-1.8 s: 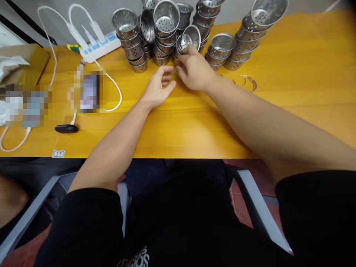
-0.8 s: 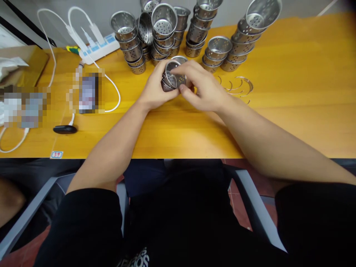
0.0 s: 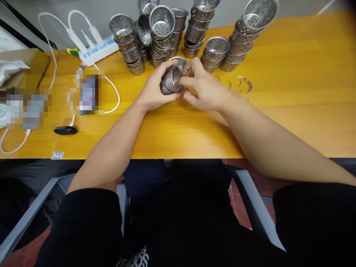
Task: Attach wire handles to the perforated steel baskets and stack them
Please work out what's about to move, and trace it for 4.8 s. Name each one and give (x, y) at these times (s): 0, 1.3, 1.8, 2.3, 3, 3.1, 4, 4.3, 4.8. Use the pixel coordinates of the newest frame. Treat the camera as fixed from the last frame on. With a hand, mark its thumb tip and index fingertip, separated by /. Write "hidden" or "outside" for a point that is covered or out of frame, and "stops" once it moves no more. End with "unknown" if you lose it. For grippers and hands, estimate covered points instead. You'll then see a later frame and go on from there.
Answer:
perforated steel basket: (173, 78) (171, 77) (170, 71) (220, 24) (221, 36) stops
perforated steel basket: (166, 87) (165, 85) (163, 83) (166, 82) (167, 82) (167, 82) (170, 77) (170, 77) (173, 79)
curved wire handle: (173, 79) (176, 77) (183, 85) (189, 93) stops
left hand: (178, 97)/(178, 66) (172, 94)/(178, 65) (180, 87)/(171, 62) (178, 90)/(170, 57) (175, 92)/(170, 58) (175, 91)/(170, 57) (174, 93)/(173, 66) (173, 92)/(176, 66) (173, 93)/(179, 67)
right hand: (175, 100)/(172, 94) (177, 95)/(182, 88) (176, 95)/(177, 82) (216, 43)/(207, 43) (221, 49)/(211, 45) (221, 50)/(212, 45) (168, 100)/(164, 92) (167, 93)/(170, 83) (165, 91)/(169, 83)

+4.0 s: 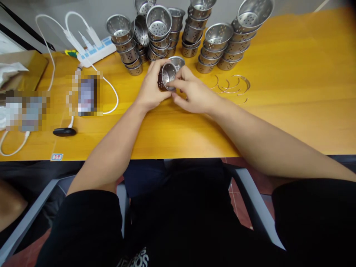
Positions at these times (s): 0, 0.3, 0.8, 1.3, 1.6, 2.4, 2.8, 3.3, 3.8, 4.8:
perforated steel basket: (168, 76) (168, 77) (171, 79) (163, 71) (163, 71) (168, 73) (174, 71) (214, 19) (220, 24) (220, 25)
perforated steel basket: (176, 63) (176, 63) (176, 63) (176, 63) (176, 63) (176, 63) (176, 63) (176, 63) (176, 63) (171, 76)
left hand: (173, 93)/(170, 65) (171, 92)/(173, 65) (171, 93)/(177, 67) (168, 84)/(160, 57) (171, 83)/(161, 59) (176, 84)/(165, 64) (178, 84)/(171, 64) (175, 82)/(171, 66) (174, 83)/(171, 67) (172, 92)/(167, 66)
right hand: (167, 99)/(162, 92) (165, 93)/(168, 83) (163, 91)/(167, 82) (193, 96)/(204, 89) (200, 93)/(196, 86) (183, 91)/(188, 82) (175, 90)/(178, 86) (212, 45)/(209, 44) (224, 36)/(216, 35) (170, 91)/(172, 88)

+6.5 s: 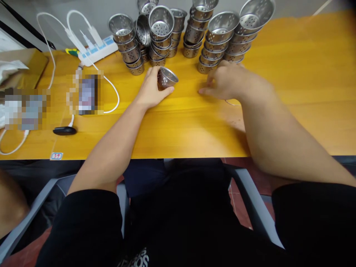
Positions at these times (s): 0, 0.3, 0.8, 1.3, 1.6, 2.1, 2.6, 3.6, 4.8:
perforated steel basket: (167, 78) (172, 80) (188, 68) stops
perforated steel basket: (161, 23) (161, 23) (161, 23) (160, 23) (159, 15) (170, 68) (172, 73) (172, 76) (171, 73)
perforated steel basket: (161, 42) (161, 42) (161, 42) (161, 42) (158, 34) (165, 81) stops
left hand: (170, 91)/(166, 71) (173, 96)/(172, 74) (171, 93)/(168, 72) (169, 93)/(168, 73) (171, 91)/(168, 71) (176, 88)/(171, 50) (176, 93)/(175, 61) (176, 96)/(177, 66) (172, 92)/(170, 63)
right hand: (200, 91)/(205, 87) (173, 93)/(170, 90) (177, 77)/(176, 68) (167, 46)/(156, 34) (164, 38)/(152, 41) (168, 87)/(162, 84) (169, 93)/(164, 87) (167, 97)/(164, 81) (187, 87)/(193, 81)

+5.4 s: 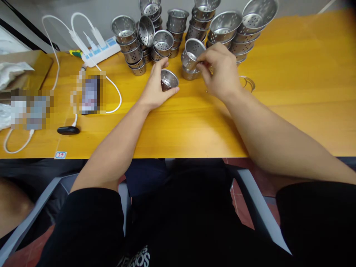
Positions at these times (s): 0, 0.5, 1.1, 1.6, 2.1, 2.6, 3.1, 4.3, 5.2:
perforated steel basket: (190, 73) (190, 73) (190, 73) (190, 73) (190, 73) (190, 73) (190, 73) (177, 84) (175, 87)
perforated steel basket: (193, 53) (192, 63) (193, 60) (193, 60) (193, 60) (193, 60) (193, 60) (180, 73) (175, 79)
perforated steel basket: (169, 80) (168, 77) (173, 82) (172, 80) (174, 81) (169, 76) (169, 75) (166, 63) (175, 69)
curved wire handle: hidden hidden hidden (170, 79) (179, 78) (219, 56) (203, 103) hidden hidden
left hand: (176, 88)/(170, 59) (175, 86)/(166, 54) (178, 96)/(176, 71) (176, 94)/(177, 69) (177, 95)/(180, 71) (177, 86)/(168, 69) (176, 86)/(167, 68) (178, 72)/(164, 55) (178, 77)/(168, 62)
right hand: (190, 63)/(189, 69) (188, 66)/(184, 70) (172, 101)/(167, 93) (170, 99)/(171, 87) (172, 91)/(178, 87) (195, 85)/(200, 83) (200, 86)/(204, 86) (176, 99)/(170, 76) (172, 98)/(168, 67)

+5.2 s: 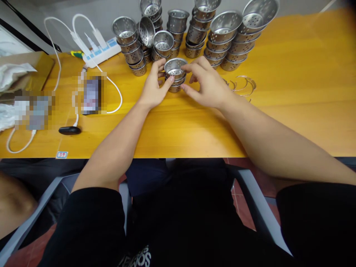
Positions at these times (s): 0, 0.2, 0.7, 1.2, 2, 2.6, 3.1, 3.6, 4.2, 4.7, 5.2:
perforated steel basket: (175, 87) (176, 87) (185, 77) hidden hidden hidden (188, 74) stops
perforated steel basket: (175, 79) (176, 80) (186, 71) hidden hidden hidden hidden hidden (192, 64) stops
perforated steel basket: (175, 70) (176, 71) (188, 61) (193, 54) stops
perforated steel basket: (163, 43) (163, 43) (163, 43) (163, 43) (163, 48) (159, 53) (170, 24) (176, 63) (172, 79) stops
perforated steel basket: (160, 56) (160, 56) (160, 56) (160, 56) (160, 56) (157, 67) (160, 67) (158, 59) stops
left hand: (178, 78)/(168, 62) (179, 78)/(168, 63) (174, 82)/(170, 67) (169, 82)/(169, 73) (165, 74)/(154, 61) (166, 75)/(155, 55) (176, 81)/(171, 63) (176, 87)/(171, 61) (175, 95)/(177, 67) stops
right hand: (172, 98)/(168, 68) (174, 91)/(170, 67) (173, 101)/(165, 88) (170, 91)/(166, 79) (160, 69)/(157, 50) (154, 78)/(158, 62) (165, 45)/(171, 43) (174, 78)/(173, 74) (172, 102)/(170, 95) (172, 98)/(175, 90) (177, 94)/(170, 91)

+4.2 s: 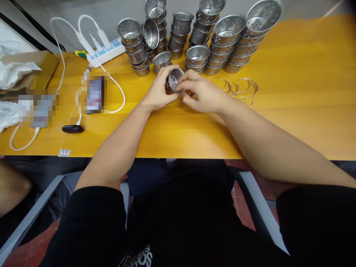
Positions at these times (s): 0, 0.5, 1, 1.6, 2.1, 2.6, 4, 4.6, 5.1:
perforated steel basket: (175, 80) (173, 81) (174, 83) (174, 76) (180, 75) (200, 42) (201, 46) stops
perforated steel basket: (162, 60) (162, 60) (162, 60) (162, 60) (162, 60) (162, 60) (170, 52) (176, 70) (173, 74)
curved wire handle: hidden (175, 79) (180, 81) (216, 107) (216, 107) (216, 107) hidden hidden hidden
left hand: (178, 96)/(180, 68) (179, 97)/(180, 70) (179, 97)/(180, 70) (180, 86)/(172, 64) (181, 86)/(177, 59) (179, 82)/(174, 62) (181, 81)/(180, 69) (178, 88)/(178, 55) (175, 90)/(177, 56)
right hand: (174, 103)/(172, 96) (175, 99)/(178, 91) (180, 95)/(173, 91) (204, 93)/(206, 88) (178, 86)/(175, 84) (178, 96)/(179, 82) (173, 93)/(167, 66) (167, 96)/(164, 80) (170, 95)/(171, 87)

